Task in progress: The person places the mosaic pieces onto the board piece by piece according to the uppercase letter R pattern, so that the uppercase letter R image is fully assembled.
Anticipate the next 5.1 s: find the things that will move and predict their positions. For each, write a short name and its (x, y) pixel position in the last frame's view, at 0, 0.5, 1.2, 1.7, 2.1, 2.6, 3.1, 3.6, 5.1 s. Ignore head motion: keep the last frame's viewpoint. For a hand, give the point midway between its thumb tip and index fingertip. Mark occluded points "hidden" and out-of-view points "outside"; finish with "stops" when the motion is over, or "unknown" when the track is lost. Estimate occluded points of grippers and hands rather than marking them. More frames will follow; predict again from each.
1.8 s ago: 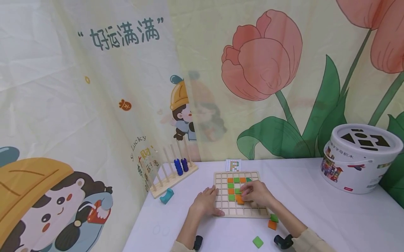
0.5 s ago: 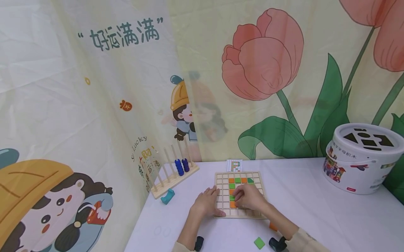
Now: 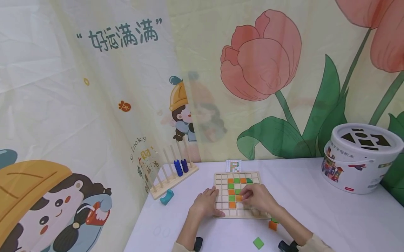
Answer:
green square tile: (275, 220) (275, 220) (275, 220) (274, 218) (269, 213) (254, 202) (248, 202) stops
right hand: (240, 199) (254, 202) (272, 216) (272, 217) (266, 208) (252, 198) (246, 198) (245, 200) (257, 231)

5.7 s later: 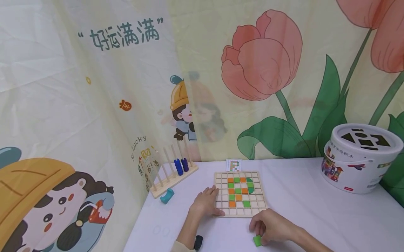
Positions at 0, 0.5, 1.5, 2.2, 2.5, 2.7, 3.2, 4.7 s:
green square tile: (258, 241) (252, 232) (234, 210) stops
right hand: (257, 240) (250, 228) (233, 207) (232, 208) (233, 208) (237, 205) (252, 207) (266, 227)

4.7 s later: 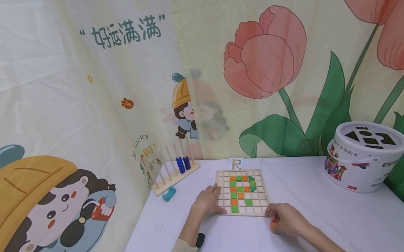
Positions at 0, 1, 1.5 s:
orange square tile: (273, 225) (258, 208) (257, 209)
right hand: (268, 225) (255, 204) (255, 207)

